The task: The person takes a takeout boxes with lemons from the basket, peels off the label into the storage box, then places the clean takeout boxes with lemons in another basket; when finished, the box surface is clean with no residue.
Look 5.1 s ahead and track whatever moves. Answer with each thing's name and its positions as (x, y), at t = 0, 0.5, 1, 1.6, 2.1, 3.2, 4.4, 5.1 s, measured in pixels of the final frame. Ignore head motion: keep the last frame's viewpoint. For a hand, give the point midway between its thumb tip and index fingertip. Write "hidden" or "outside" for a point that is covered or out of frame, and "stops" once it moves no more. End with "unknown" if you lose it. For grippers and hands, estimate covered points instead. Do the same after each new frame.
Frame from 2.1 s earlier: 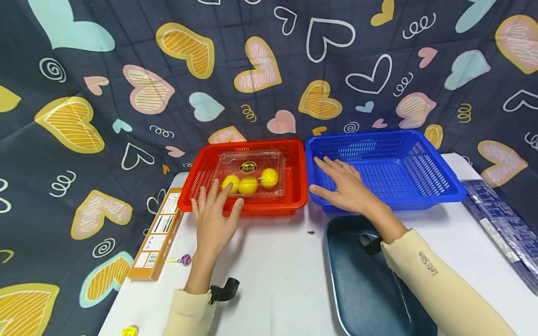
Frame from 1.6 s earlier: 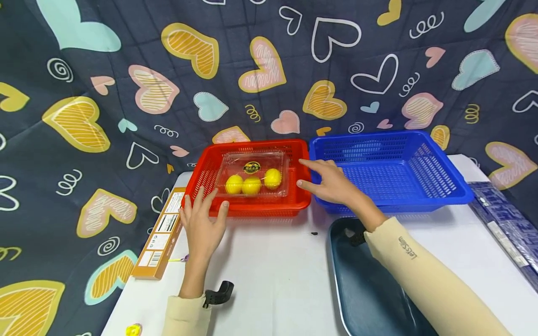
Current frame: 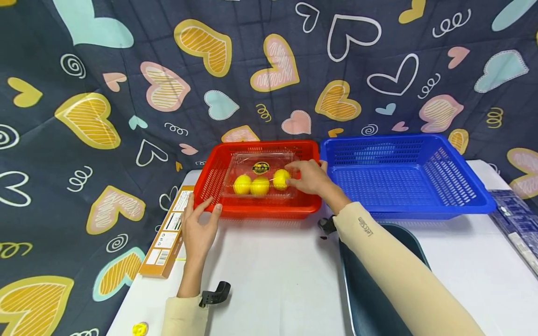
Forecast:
clear plastic takeout box with lemons: (261, 175) (261, 175) (261, 175) (254, 176) (254, 176) (253, 176) (257, 173) (259, 161)
round black and gold label sticker: (261, 168) (261, 168) (261, 168) (254, 168) (254, 168) (251, 169) (253, 167) (255, 155)
right hand: (282, 175) (278, 174) (276, 166) (277, 160) (277, 164) (273, 167) (275, 157) (282, 145)

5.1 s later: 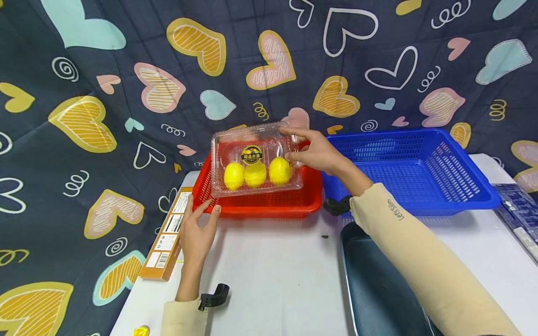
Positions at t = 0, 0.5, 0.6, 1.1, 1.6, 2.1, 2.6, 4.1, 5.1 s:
clear plastic takeout box with lemons: (256, 161) (268, 163) (272, 166) (290, 187) (296, 214) (291, 242) (294, 258) (283, 267) (283, 266)
round black and gold label sticker: (251, 155) (264, 158) (267, 161) (286, 183) (290, 211) (286, 241) (288, 257) (280, 257) (280, 256)
right hand: (279, 143) (296, 146) (301, 149) (325, 172) (330, 201) (326, 230) (324, 246) (312, 251) (315, 244)

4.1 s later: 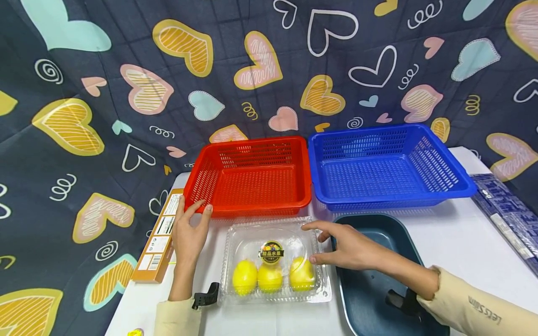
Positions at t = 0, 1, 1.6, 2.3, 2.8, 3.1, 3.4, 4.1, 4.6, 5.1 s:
right hand: (302, 245) (305, 238) (312, 221) (307, 217) (295, 222) (288, 225) (282, 228) (267, 243) (265, 248) (265, 248)

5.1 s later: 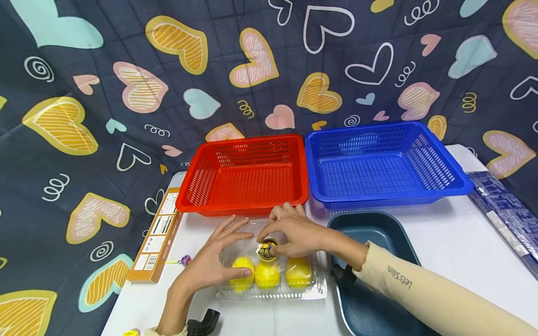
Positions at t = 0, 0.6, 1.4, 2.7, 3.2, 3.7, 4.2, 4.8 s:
round black and gold label sticker: (268, 250) (269, 251) (270, 253) (293, 228) (322, 226) (343, 231) (347, 242) (348, 249)
right hand: (261, 247) (266, 246) (265, 247) (289, 223) (320, 221) (340, 226) (344, 238) (345, 246)

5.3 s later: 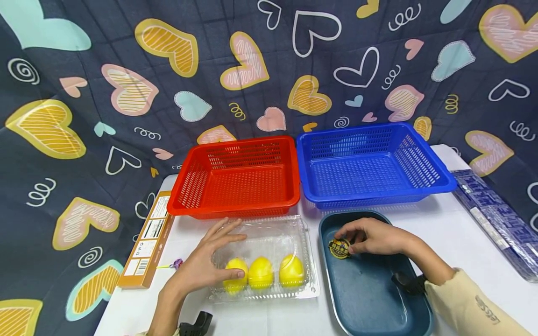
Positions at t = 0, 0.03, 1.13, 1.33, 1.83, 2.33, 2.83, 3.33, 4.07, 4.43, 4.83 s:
right hand: (338, 247) (338, 247) (384, 186) (403, 174) (422, 166) stops

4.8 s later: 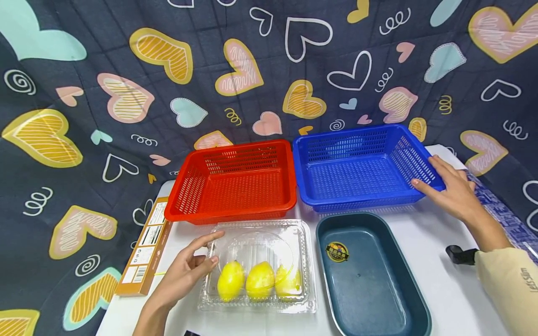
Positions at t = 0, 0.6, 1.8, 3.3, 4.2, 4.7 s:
clear plastic takeout box with lemons: (258, 265) (258, 252) (289, 196) (339, 156) (357, 159) (360, 160)
left hand: (218, 246) (214, 233) (240, 182) (301, 140) (328, 141) (332, 143)

